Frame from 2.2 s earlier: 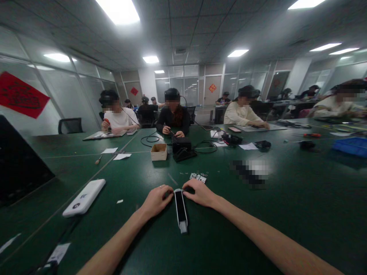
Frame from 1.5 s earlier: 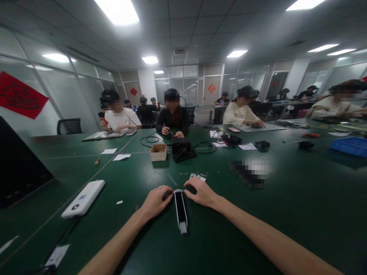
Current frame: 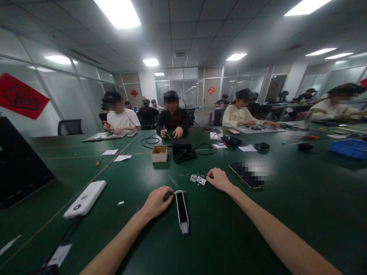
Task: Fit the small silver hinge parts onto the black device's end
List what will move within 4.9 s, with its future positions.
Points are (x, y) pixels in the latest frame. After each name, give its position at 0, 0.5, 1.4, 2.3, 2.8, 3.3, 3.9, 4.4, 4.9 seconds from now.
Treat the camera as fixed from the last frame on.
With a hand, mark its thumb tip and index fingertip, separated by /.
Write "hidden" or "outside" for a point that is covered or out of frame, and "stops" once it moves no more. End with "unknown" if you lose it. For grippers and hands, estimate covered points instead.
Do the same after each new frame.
black device with silver frame: (182, 211) (182, 211) (182, 211) (181, 211) (181, 211) (175, 214) (167, 214) (168, 215) (172, 215)
right hand: (207, 176)/(209, 178) (209, 172)/(206, 171) (189, 193)/(186, 192) (187, 193)/(186, 193) (187, 193)/(185, 193) (187, 196)/(184, 197) (186, 198)/(180, 205) (178, 196)/(180, 196) (181, 193)/(182, 193)

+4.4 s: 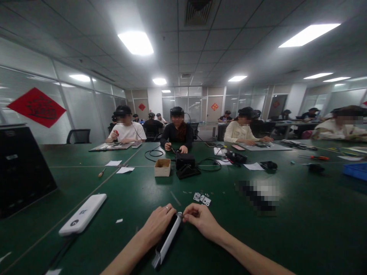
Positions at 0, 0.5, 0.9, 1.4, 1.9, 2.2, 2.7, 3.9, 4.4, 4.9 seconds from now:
black device with silver frame: (169, 238) (173, 239) (180, 238) (186, 236) stops
left hand: (171, 218)/(176, 217) (173, 215)/(175, 216) (171, 216)/(175, 216) (172, 215)/(175, 217) (175, 213)/(176, 216) (175, 212)/(176, 215) (175, 212)/(177, 214) (175, 212)/(177, 208) (180, 216)/(183, 216) (179, 214)/(182, 215)
right hand: (181, 216)/(183, 216) (184, 212)/(186, 213) (186, 208)/(186, 211) (188, 210)/(185, 212) (188, 214)/(186, 211) (188, 213)/(187, 212) (201, 197)/(199, 196) (207, 193)/(205, 192) (187, 216)/(184, 217) (186, 217)/(184, 216)

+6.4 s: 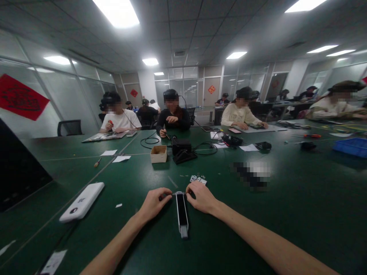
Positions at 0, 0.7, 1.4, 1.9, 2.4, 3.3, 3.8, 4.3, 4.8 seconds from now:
right hand: (188, 194)/(188, 195) (186, 194)/(185, 195) (186, 194)/(185, 195) (210, 170)/(207, 170) (206, 175)/(203, 175) (196, 180)/(193, 180) (183, 197)/(180, 199) (183, 194)/(181, 194) (188, 194)/(184, 193)

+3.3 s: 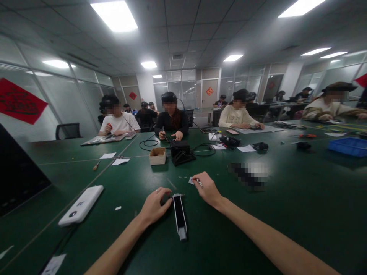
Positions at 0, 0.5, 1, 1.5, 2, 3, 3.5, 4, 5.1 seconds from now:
left hand: (171, 199)/(172, 194) (175, 201)/(177, 200) (167, 197)/(167, 199) (166, 201)/(167, 201) (168, 201)/(169, 201) (170, 200)/(172, 196) (171, 201)/(171, 198) (171, 200)/(171, 199) (170, 204)/(171, 201)
right hand: (194, 181)/(191, 181) (181, 198)/(178, 200) (182, 195)/(180, 196) (187, 195)/(183, 194) stops

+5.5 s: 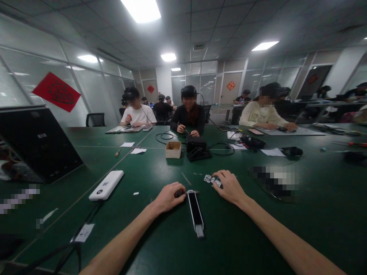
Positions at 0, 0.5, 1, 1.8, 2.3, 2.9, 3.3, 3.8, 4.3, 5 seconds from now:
right hand: (214, 182)/(213, 177) (210, 185)/(213, 177) (210, 186)/(211, 177) (214, 186)/(213, 185) (211, 186)/(212, 186) (223, 173)/(219, 171) (216, 175)/(212, 175) (217, 176)/(217, 176) (219, 174)/(218, 175) (201, 190)/(197, 190)

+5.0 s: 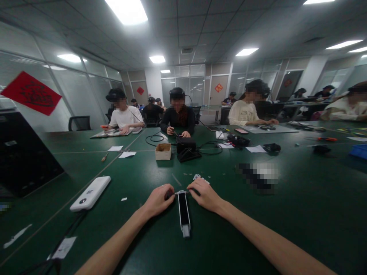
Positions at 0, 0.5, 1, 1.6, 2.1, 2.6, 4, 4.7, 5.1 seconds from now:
left hand: (174, 196)/(174, 196) (172, 196)/(174, 193) (175, 196)/(176, 193) (174, 196)/(175, 195) (178, 197)/(182, 197) (174, 194)/(176, 195) stops
right hand: (190, 191)/(187, 191) (192, 189)/(187, 188) (192, 190)/(188, 190) (192, 190)/(188, 189) (186, 199)/(184, 202) (188, 193)/(186, 194) (258, 170)/(255, 170) (260, 175)/(255, 169) (266, 165)/(266, 162)

